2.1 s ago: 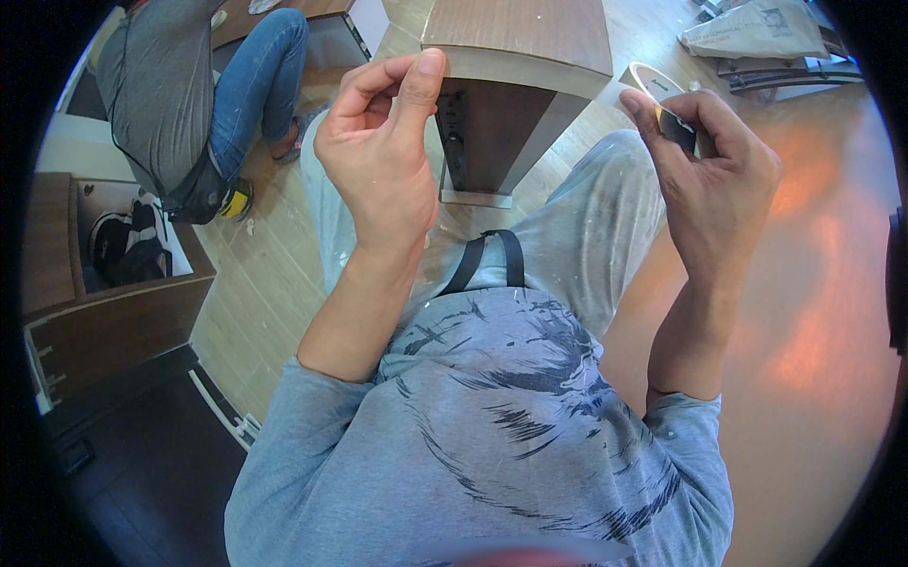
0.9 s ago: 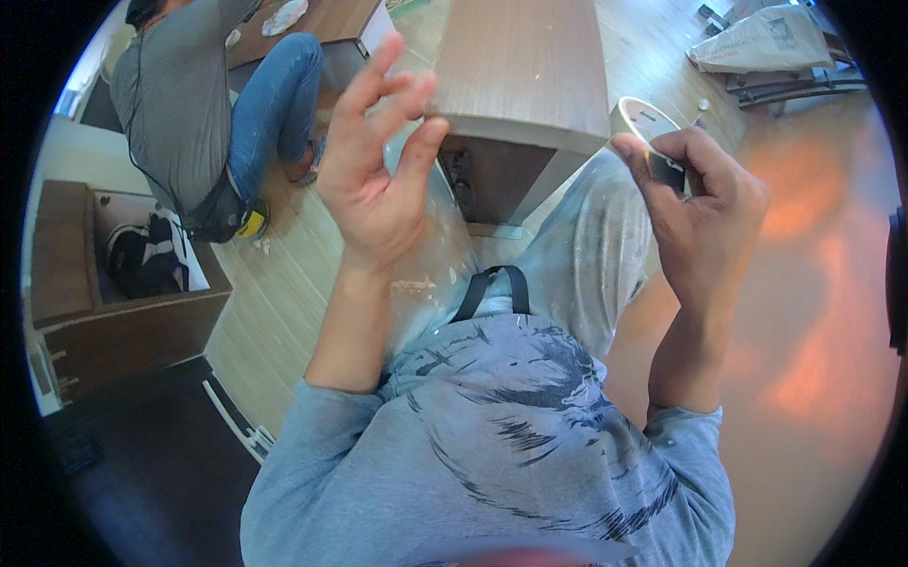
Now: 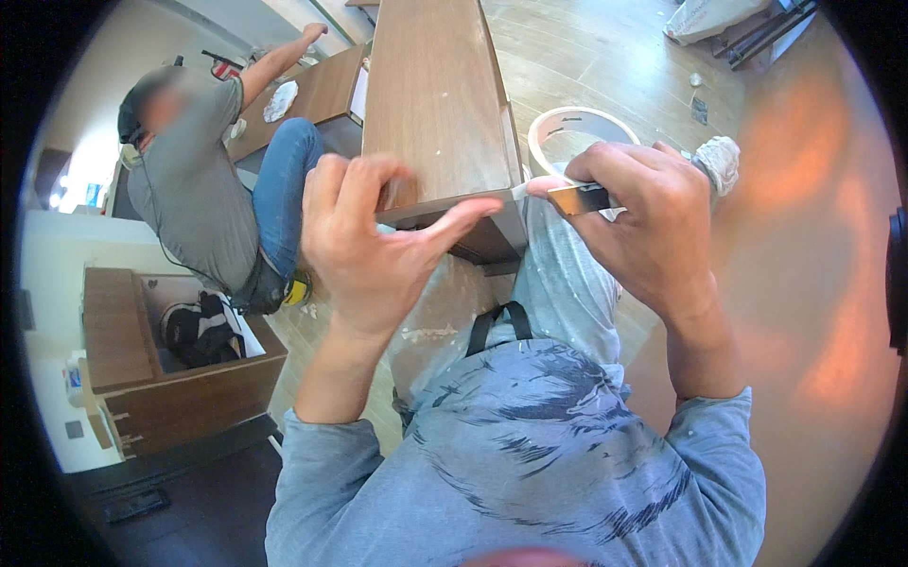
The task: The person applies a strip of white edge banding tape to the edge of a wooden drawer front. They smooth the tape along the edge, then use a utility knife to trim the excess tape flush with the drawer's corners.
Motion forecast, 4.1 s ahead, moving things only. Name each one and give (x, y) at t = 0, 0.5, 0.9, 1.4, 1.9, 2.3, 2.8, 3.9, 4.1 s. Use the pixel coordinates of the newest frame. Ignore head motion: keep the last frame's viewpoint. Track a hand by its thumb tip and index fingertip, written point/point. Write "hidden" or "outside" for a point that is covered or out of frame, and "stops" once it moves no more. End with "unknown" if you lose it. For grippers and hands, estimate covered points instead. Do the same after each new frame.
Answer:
roll of cream tape: (582, 142) (583, 141) (584, 139) (588, 150) (570, 162) (587, 172) (622, 190) (607, 216) (606, 212)
black utility knife blade: (583, 198) (613, 194) (613, 193) (610, 198) (614, 185) (682, 240) (524, 272) (535, 233) (532, 229)
left hand: (479, 211)/(404, 183) (420, 223)/(414, 185) (437, 222)/(401, 193) (525, 213)/(451, 184) (540, 215)/(540, 173) (544, 205)/(529, 180) (588, 209)/(587, 181) (587, 233)/(583, 207) (588, 228)/(582, 202)
right hand: (539, 191)/(587, 184) (563, 189)/(598, 181) (558, 186)/(606, 186) (571, 198)/(598, 187) (568, 189)/(585, 174) (647, 188)/(634, 177) (534, 298)/(522, 266) (512, 277)/(533, 241) (511, 275)/(531, 242)

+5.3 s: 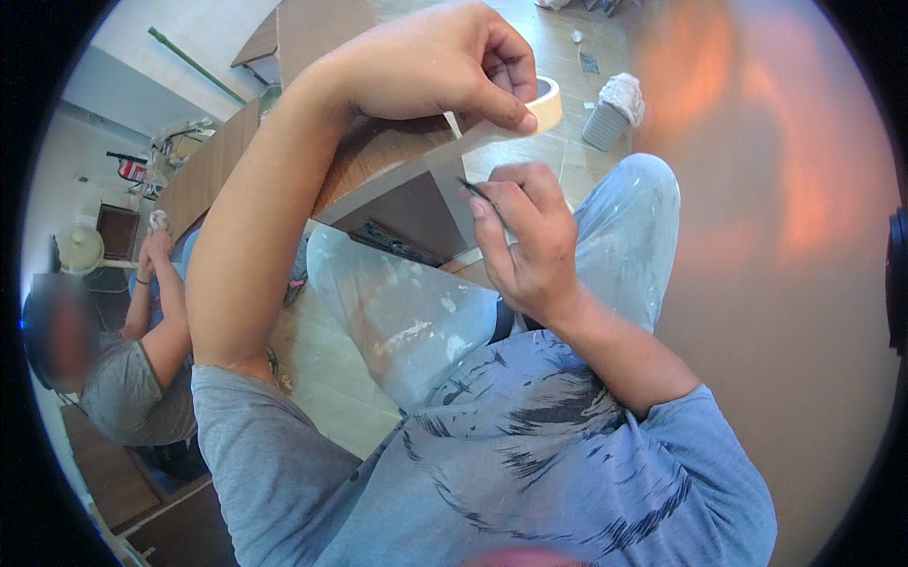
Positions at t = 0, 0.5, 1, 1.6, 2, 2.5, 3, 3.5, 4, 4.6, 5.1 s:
roll of cream tape: (533, 105) (532, 101) (533, 99) (534, 96) (535, 95) (535, 95) (536, 94) (553, 68) outside (221, 105) (233, 103)
black utility knife blade: (480, 197) (481, 176) (479, 167) (477, 165) (477, 164) (480, 168) (481, 173) (491, 181) (567, 147) (635, 112) (742, 68)
left hand: (530, 127)/(512, 120) (525, 120)/(507, 109) (524, 117)/(507, 105) (525, 116)/(507, 106) (524, 114)/(506, 102) (525, 113)/(506, 102) (530, 114)/(513, 104) (546, 86)/(532, 76) (158, 30)/outside (237, 116)/(209, 93) (270, 110)/(215, 94)
right hand: (475, 204)/(477, 192) (468, 186)/(476, 177) (467, 182)/(481, 179) (465, 176)/(477, 178) (465, 177)/(478, 180) (468, 174)/(478, 176) (469, 178)/(480, 181) (480, 197)/(488, 194) (515, 156)/(512, 142) (686, 99)/(603, 113) (780, 159)/(774, 131)

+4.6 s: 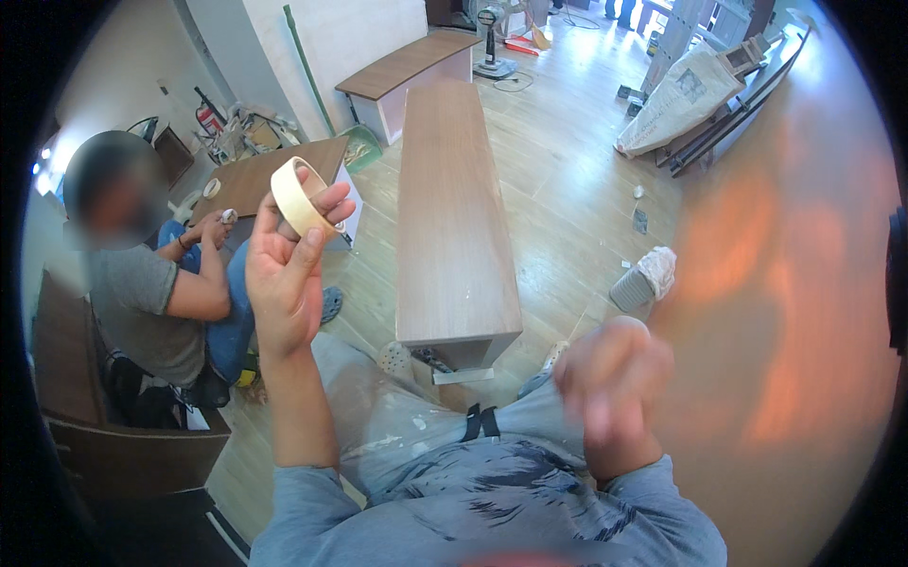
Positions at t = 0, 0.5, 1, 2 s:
roll of cream tape: (305, 200) (316, 207) (307, 219) (617, 311)
black utility knife blade: (613, 378) (688, 408) (709, 231) (630, 271)
left hand: (316, 227)/(299, 176) (344, 237)/(303, 181) (322, 240)/(296, 197) (610, 378)/(619, 352)
right hand: (634, 412)/(574, 395) (647, 494)/(661, 474) (679, 222)/(665, 215) (662, 360)/(619, 280)

